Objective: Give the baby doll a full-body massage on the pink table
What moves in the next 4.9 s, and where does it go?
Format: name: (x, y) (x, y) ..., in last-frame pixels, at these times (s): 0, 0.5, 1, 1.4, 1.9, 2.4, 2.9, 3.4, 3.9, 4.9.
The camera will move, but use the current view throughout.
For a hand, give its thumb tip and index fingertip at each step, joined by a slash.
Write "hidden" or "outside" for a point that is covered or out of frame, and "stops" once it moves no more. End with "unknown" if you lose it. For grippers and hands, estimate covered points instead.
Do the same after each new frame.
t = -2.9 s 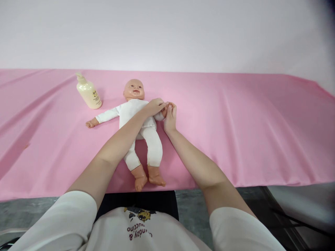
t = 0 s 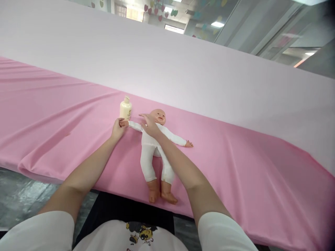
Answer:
right hand: (140, 122)/(138, 117) (136, 135)/(135, 124) (138, 137)/(136, 132) (139, 139)/(135, 135) (137, 136)/(138, 134) (142, 128)/(141, 125) (144, 127)/(139, 131) (145, 124)/(138, 123) (139, 130)/(137, 123) (141, 128)/(144, 127)

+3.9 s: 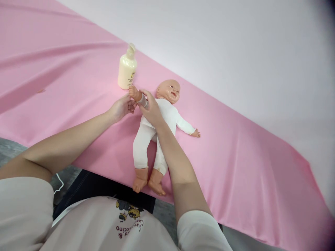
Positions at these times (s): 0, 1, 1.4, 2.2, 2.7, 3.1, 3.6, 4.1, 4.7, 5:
left hand: (134, 96)/(138, 98) (139, 109)/(142, 99) (142, 117)/(146, 102) (140, 101)/(141, 98) (144, 110)/(146, 99) (141, 107)/(142, 99) (140, 105)/(137, 95) (136, 97)/(133, 97) (120, 87)/(120, 88) (134, 97)/(134, 92)
right hand: (139, 103)/(137, 92) (141, 100)/(146, 100) (146, 100)/(144, 109) unknown

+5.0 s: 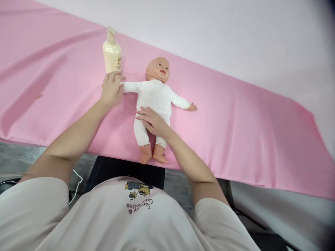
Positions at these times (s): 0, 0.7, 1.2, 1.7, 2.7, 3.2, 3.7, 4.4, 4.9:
left hand: (125, 84)/(124, 80) (148, 157)/(157, 144) (153, 160)/(152, 155) (155, 158)/(156, 160) (150, 167)/(155, 156) (151, 165)/(157, 155) (151, 165)/(157, 155) (149, 167)/(156, 156) (151, 165)/(157, 154)
right hand: (144, 119)/(135, 120) (148, 137)/(146, 126) (146, 152)/(144, 135) (146, 150)/(142, 137) (152, 155)/(150, 150) (155, 152)/(149, 145) (156, 151)/(150, 145) (156, 151)/(151, 146) (157, 150)/(152, 147)

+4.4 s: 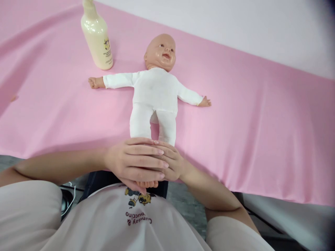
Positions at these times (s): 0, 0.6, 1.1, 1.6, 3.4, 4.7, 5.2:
left hand: (144, 195)/(155, 178) (146, 194)/(155, 176) (142, 194)/(156, 178) (143, 194)/(155, 178) (148, 194)/(153, 177) (151, 167)/(161, 150) (147, 163)/(166, 150)

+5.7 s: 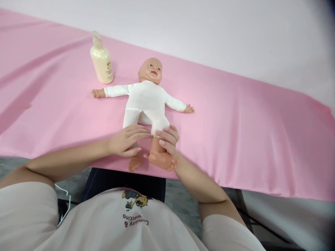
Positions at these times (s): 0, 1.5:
left hand: (141, 150)/(154, 137) (148, 168)/(162, 152)

